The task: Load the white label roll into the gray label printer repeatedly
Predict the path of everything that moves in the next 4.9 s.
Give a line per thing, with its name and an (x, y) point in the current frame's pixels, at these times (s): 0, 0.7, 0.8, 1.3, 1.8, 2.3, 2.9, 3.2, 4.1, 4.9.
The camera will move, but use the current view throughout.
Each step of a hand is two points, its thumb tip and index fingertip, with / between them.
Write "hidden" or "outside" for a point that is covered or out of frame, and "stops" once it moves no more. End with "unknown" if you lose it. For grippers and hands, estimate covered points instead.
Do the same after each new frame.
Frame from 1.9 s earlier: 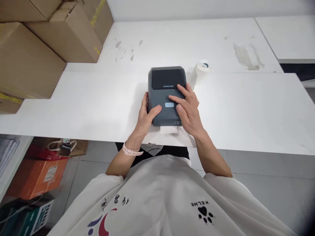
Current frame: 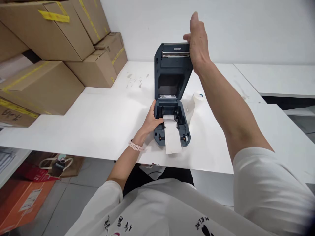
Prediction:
large white label roll: (197, 101) (197, 101) (197, 101) (197, 101) (197, 101) (201, 91) (168, 115) stops
small white label roll: (169, 119) (168, 117) (168, 118) (211, 115) (205, 115) stops
right hand: (197, 10)/(188, 22) (172, 115)/(167, 118) (171, 118)/(166, 120) (207, 118)/(206, 113) (208, 108)/(208, 97) (197, 95)/(193, 89) (166, 122)/(163, 113) (169, 132)/(164, 122) (158, 151)/(160, 133) (158, 149)/(160, 131)

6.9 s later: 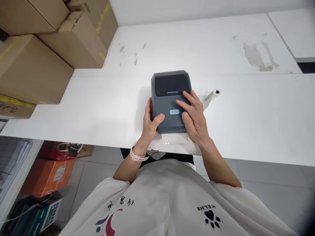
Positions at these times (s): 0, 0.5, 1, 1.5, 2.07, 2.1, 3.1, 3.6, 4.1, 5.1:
large white label roll: (169, 97) (169, 97) (169, 97) (169, 97) (169, 97) (169, 97) (169, 98) (231, 52) (208, 73) (208, 73)
small white label roll: (213, 95) (213, 95) (213, 95) (213, 95) (213, 95) (213, 95) (213, 95) (213, 95) (213, 95) (168, 100)
left hand: (163, 112)/(153, 95) (172, 137)/(174, 153) (148, 126)/(152, 134) (163, 134)/(149, 113) (153, 93)/(145, 80) (154, 95)/(146, 82) (155, 105)/(155, 90) stops
right hand: (184, 113)/(175, 100) (184, 115)/(181, 100) (173, 122)/(170, 113) (187, 131)/(196, 109) (201, 53)/outside (200, 48)/outside (169, 108)/(157, 90) (223, 65)/(235, 33) (216, 81)/(219, 67) (168, 101)/(163, 97)

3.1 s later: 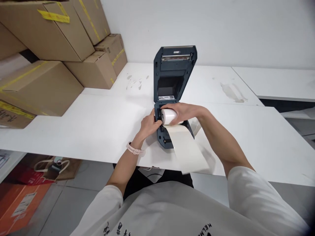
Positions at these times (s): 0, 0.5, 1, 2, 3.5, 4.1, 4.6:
large white label roll: (170, 117) (214, 89) (200, 100) stops
small white label roll: (207, 117) (207, 117) (207, 117) (169, 119) stops
left hand: (158, 121)/(158, 110) (158, 122)/(159, 110) (158, 121)/(159, 109) (158, 121)/(160, 110) (165, 119)/(158, 107) stops
right hand: (171, 125)/(161, 109) (210, 97)/(215, 78) (206, 107)/(207, 97) (169, 119)/(165, 116) (176, 142)/(169, 135) stops

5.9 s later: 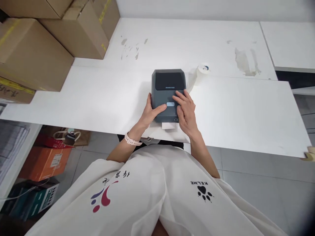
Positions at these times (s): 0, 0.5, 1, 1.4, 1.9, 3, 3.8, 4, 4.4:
large white label roll: (202, 73) (202, 73) (202, 73) (202, 73) (202, 73) (202, 73) (202, 72) (206, 61) (165, 89)
small white label roll: (166, 95) (166, 95) (166, 95) (166, 95) (166, 95) (209, 94) (204, 98) stops
right hand: (179, 107)/(171, 97) (180, 107)/(172, 100) (175, 109)/(169, 105) (178, 117)/(182, 100) (207, 13)/outside (202, 99)/(199, 90) (198, 73)/(200, 64) (207, 60)/(200, 56) (162, 99)/(159, 86)

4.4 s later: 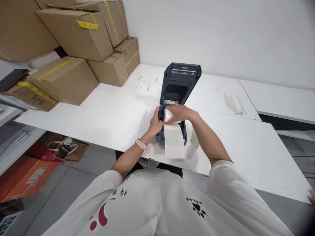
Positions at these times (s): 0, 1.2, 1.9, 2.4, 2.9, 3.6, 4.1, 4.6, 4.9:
left hand: (162, 123)/(158, 106) (162, 121)/(160, 107) (162, 122)/(160, 107) (162, 122)/(160, 107) (165, 131)/(157, 121) (161, 134)/(153, 123) (167, 129)/(160, 121) (167, 130)/(162, 121) (164, 134)/(160, 128)
right hand: (168, 123)/(165, 113) (159, 148)/(161, 130) (159, 148)/(163, 131) (158, 146)/(163, 130) (168, 143)/(166, 134) (206, 100)/(184, 99) (181, 130)/(184, 121) (179, 131)/(179, 122) (179, 131)/(181, 122)

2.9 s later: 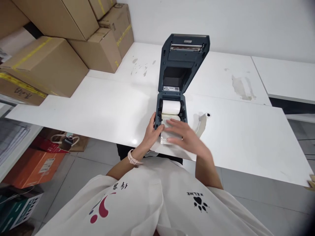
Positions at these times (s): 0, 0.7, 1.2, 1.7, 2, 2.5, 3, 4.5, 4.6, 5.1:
left hand: (164, 123)/(155, 111) (159, 126)/(151, 115) (166, 121)/(159, 111) (166, 122)/(161, 111) (162, 127)/(159, 119) (173, 139)/(167, 151) (169, 138)/(167, 151) (159, 112)/(156, 100) (159, 112)/(157, 101) (158, 112)/(159, 102)
right hand: (167, 137)/(164, 126) (214, 85)/(185, 85) (181, 121)/(185, 110) (179, 122)/(180, 111) (179, 123)/(181, 112) (180, 121)/(184, 109) (175, 119)/(190, 103) (189, 74)/(209, 46) (180, 84)/(187, 64) (171, 117)/(164, 100)

